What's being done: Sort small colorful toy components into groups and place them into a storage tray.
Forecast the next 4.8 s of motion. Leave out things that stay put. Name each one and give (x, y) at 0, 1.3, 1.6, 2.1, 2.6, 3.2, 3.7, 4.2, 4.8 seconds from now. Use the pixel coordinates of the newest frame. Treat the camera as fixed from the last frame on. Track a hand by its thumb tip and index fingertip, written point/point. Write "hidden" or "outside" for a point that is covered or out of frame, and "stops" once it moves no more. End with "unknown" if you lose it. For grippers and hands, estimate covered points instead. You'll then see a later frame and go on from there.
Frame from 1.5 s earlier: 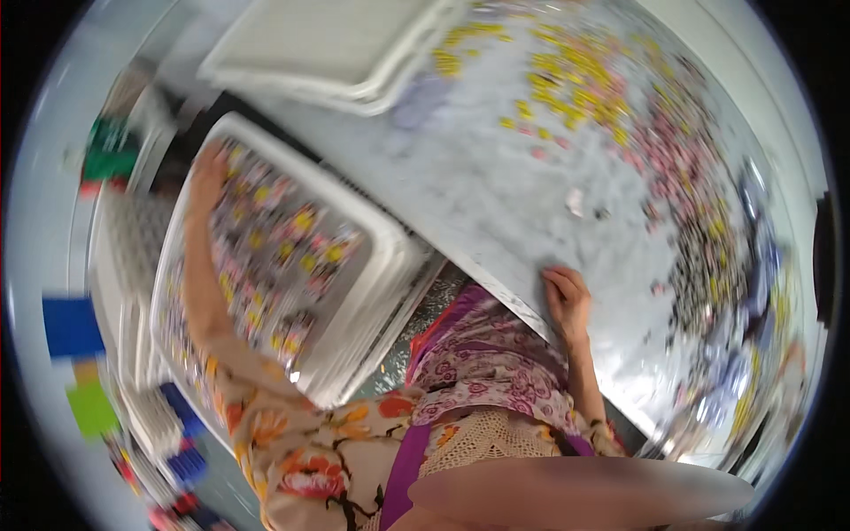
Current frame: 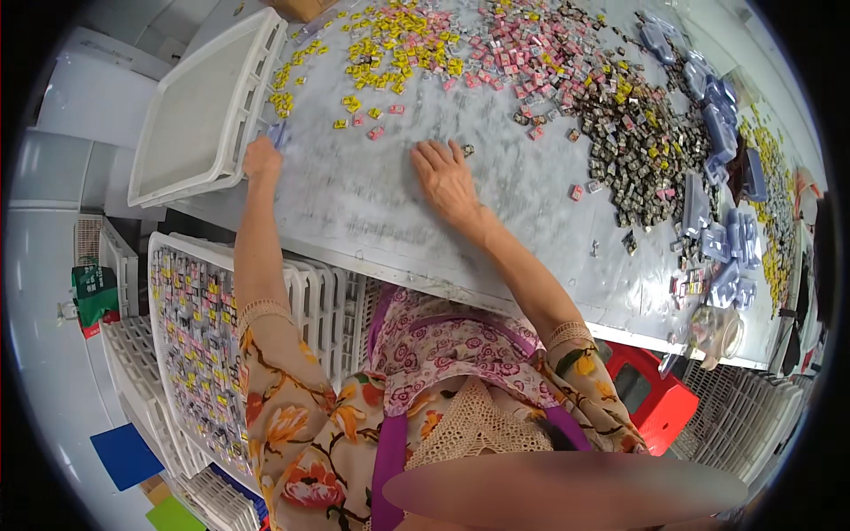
clear plastic blister tray: (276, 137) (501, 262) (488, 230) stops
black toy tile: (467, 150) (467, 150) (467, 150) (467, 150) (467, 150) (467, 150) (464, 153) (460, 156) (485, 157)
pink toy tile: (576, 192) (576, 192) (576, 192) (548, 173) (534, 172) (516, 170) (513, 166) (509, 162) (506, 161)
yellow toy tile: hidden hidden hidden hidden (451, 70) (458, 89) (490, 154) (492, 160) (494, 161)
left hand: (268, 150)/(264, 146) (468, 254)/(480, 243) (473, 216)/(483, 198) (508, 110)/(519, 104) (444, 72)/(449, 60) (453, 89)/(458, 80) (492, 151)/(490, 144) (466, 156)/(468, 134) (477, 171)/(484, 149)
right hand: (425, 172)/(415, 151) (589, 293)/(586, 276) (593, 206)/(603, 186) (547, 182)/(552, 167) (509, 176)/(514, 158) (516, 181)/(518, 162) (512, 177)/(518, 158) (507, 174)/(513, 156) (507, 173)/(511, 155)

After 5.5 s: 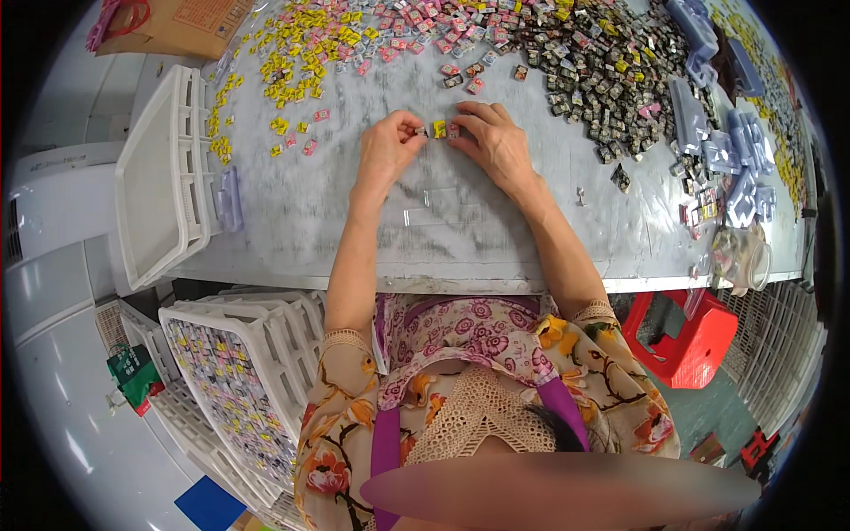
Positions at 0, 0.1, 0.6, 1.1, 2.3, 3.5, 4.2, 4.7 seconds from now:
black toy tile: (421, 130) (416, 131) (423, 130) (431, 132) (432, 197) stops
pink toy tile: (453, 130) (454, 130) (453, 130) (455, 130) (455, 195) stops
yellow toy tile: (438, 129) (438, 129) (438, 129) (443, 130) (444, 194) stops
yellow toy tile: hidden hidden hidden hidden hidden hidden (288, 143) (307, 128)
left hand: (427, 142)/(419, 124) (423, 138)/(414, 125) (422, 121)/(417, 111) (431, 143)/(433, 122) (439, 207)/(439, 181) (430, 147)/(431, 116) (440, 145)/(449, 118) (314, 133)/(309, 114)
right hand: (458, 142)/(459, 120) (458, 143)/(459, 121) (457, 142)/(458, 122) (459, 140)/(458, 121) (462, 204)/(460, 185) (455, 133)/(445, 112) (464, 143)/(458, 123) (461, 144)/(458, 124)

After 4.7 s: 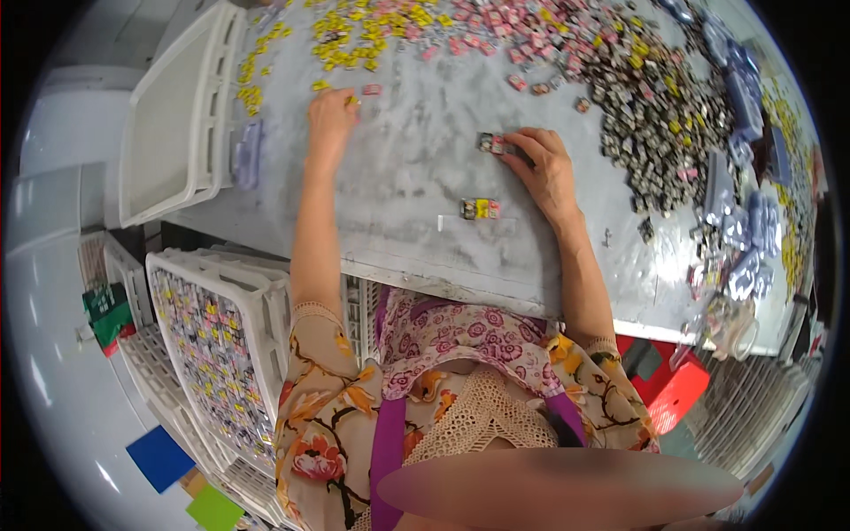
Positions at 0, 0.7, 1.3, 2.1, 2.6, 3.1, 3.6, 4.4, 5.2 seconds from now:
yellow toy tile: (351, 101) (475, 140) stops
gray toy tile: hidden hidden hidden hidden (533, 134) (520, 147) (526, 146) hidden hidden
left hand: (353, 107)/(352, 86) (375, 117)/(376, 92) (445, 31)/(448, 26) (439, 78)/(439, 67) (453, 138)/(456, 119) (457, 151)/(462, 126) (459, 149)/(465, 126) (456, 138)/(460, 110) (583, 52)/(583, 46)
right hand: (506, 158)/(509, 137) (517, 148)/(522, 126) (509, 62)/(498, 50) (505, 59)/(492, 45) (539, 146)/(525, 107) (523, 161)/(516, 126) (531, 158)/(524, 127) (624, 74)/(624, 63) (625, 80)/(627, 66)

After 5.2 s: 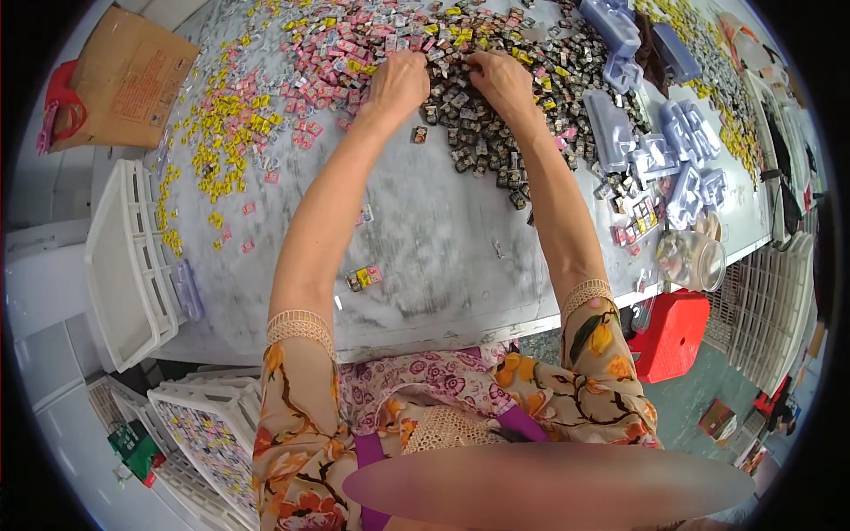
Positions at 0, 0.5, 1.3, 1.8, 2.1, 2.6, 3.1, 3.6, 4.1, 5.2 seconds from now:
clear plastic blister tray: (369, 288) (369, 288) (369, 288) (369, 288) (369, 288) (369, 288) (369, 288) (369, 288) (367, 272) (363, 272)
black toy tile: (355, 281) (355, 281) (355, 281) (355, 281) (355, 281) (355, 281) (355, 281) (355, 281) hidden (348, 265)
black toy tile: (348, 214) (348, 214) (348, 214) (352, 211) (353, 219) (374, 289) (375, 279) (376, 273) stops
pink toy tile: (358, 212) (358, 212) (358, 212) (361, 209) (362, 217) (383, 288) (384, 280) (383, 273) stops
yellow toy tile: (338, 216) (338, 216) (338, 216) (341, 213) (343, 220) (363, 291) (364, 282) (365, 277) stops
gray toy tile: (367, 212) (367, 212) (367, 212) (369, 209) (370, 216) (389, 287) (391, 280) (390, 271) stops
gray toy tile: (327, 219) (327, 219) (327, 219) (332, 217) (333, 223) (354, 295) (355, 283) (356, 281) hidden (356, 275)
dark brown toy tile: hidden hidden (324, 215) (329, 212) (330, 219) (350, 294) (348, 289) (346, 283) hidden hidden
dark brown toy tile: hidden (407, 173) (396, 197) (390, 196) (389, 205) (408, 278) (408, 272) (407, 266) stops
left hand: (419, 70)/(419, 63) (304, 206)/(305, 197) (329, 229)/(323, 203) (337, 224)/(332, 201) (336, 229)/(330, 210) (357, 301)/(350, 284) (356, 292)/(351, 272) (359, 295)/(344, 265) (379, 287)/(363, 254) (371, 289)/(346, 252)
right hand: (475, 72)/(472, 58) (407, 182)/(403, 163) (405, 211)/(394, 184) (390, 210)/(385, 190) (389, 216)/(385, 197) (412, 288)/(404, 269) (410, 281)/(403, 262) (408, 281)/(401, 247) (394, 280)/(386, 236) (405, 279)/(389, 237)

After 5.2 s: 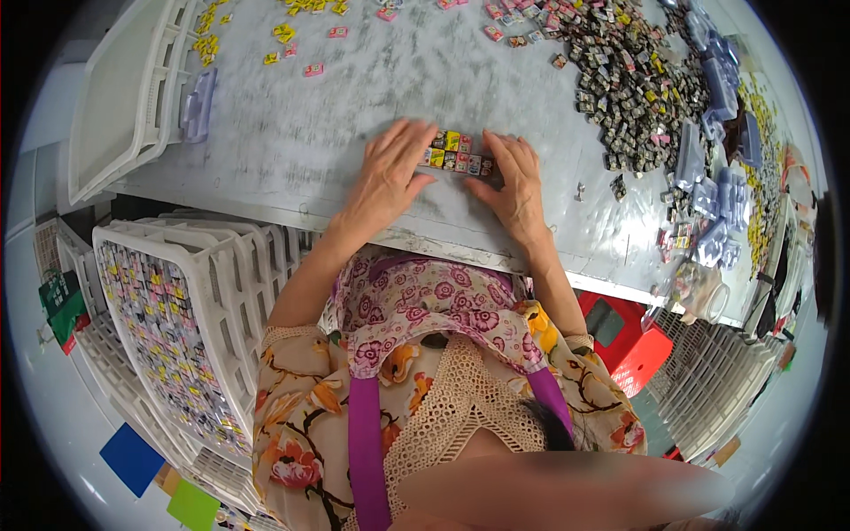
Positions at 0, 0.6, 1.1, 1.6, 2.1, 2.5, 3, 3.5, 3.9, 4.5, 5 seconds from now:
clear plastic blister tray: (450, 153) (341, 236) (135, 317) (117, 262) hidden hidden hidden hidden hidden hidden hidden
yellow toy tile: (452, 141) (320, 231) (126, 329) hidden hidden hidden hidden hidden hidden hidden hidden
yellow toy tile: (436, 158) (369, 212) (146, 317) hidden hidden hidden hidden hidden hidden hidden hidden
dark brown toy tile: (559, 61) (559, 61) (559, 61) (559, 61) (559, 61) (559, 61) (559, 61) (539, 72) (508, 85) (491, 117) (491, 117)
left hand: (429, 180)/(429, 127) (339, 207)/(334, 163) (128, 331)/(125, 309) (108, 283)/(106, 275) (125, 286)/(118, 280) (202, 105)/(199, 108) (199, 115)/(198, 110) (194, 113)/(193, 110) (193, 110)/(194, 107) (196, 109)/(189, 111) (203, 98)/(187, 106)
right hand: (469, 184)/(484, 133) (417, 207)/(390, 155) (335, 218)/(293, 176) (429, 169)/(423, 144) (428, 167)/(420, 145) (417, 173)/(408, 160) (446, 156)/(437, 138) (534, 79)/(535, 65) (509, 67)/(506, 47) (489, 47)/(483, 30) (510, 35)/(504, 14)

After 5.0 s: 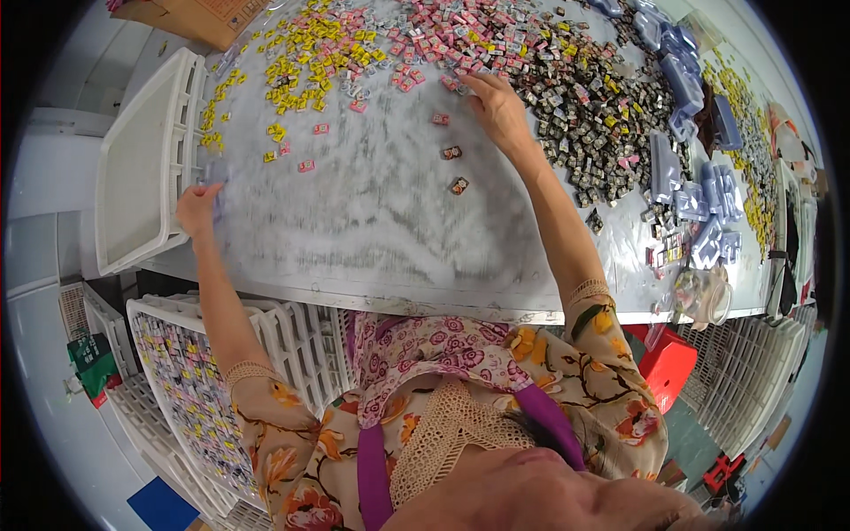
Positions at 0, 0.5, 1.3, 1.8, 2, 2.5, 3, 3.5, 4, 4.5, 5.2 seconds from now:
clear plastic blister tray: (216, 190) (249, 185) hidden hidden hidden hidden hidden hidden hidden hidden hidden
dark brown toy tile: (450, 153) (450, 153) (450, 153) (447, 148) (454, 150) (422, 171) (402, 220) stops
pink toy tile: (440, 119) (440, 119) (440, 120) (437, 140) (443, 145) (411, 175) (392, 226) stops
gray toy tile: hidden (473, 109) (455, 165) (453, 158) (461, 161) (433, 169) (412, 216) stops
left hand: (218, 186)/(205, 193) (241, 173)/(232, 175) (437, 116)/(448, 106) (432, 150)/(444, 131) (436, 159)/(445, 136) (412, 179)/(412, 163) (397, 233)/(392, 217) (399, 236)/(396, 214) (349, 103)/(337, 83) (373, 93)/(374, 75) (381, 115)/(398, 102)
right hand: (472, 99)/(462, 80) (469, 117)/(464, 100) (480, 171)/(477, 154) (469, 161)/(469, 144) (465, 167)/(467, 146) (437, 177)/(434, 158) (418, 226)/(404, 211) (419, 237)/(407, 215) (397, 97)/(391, 73) (420, 99)/(415, 81) (468, 122)/(465, 102)

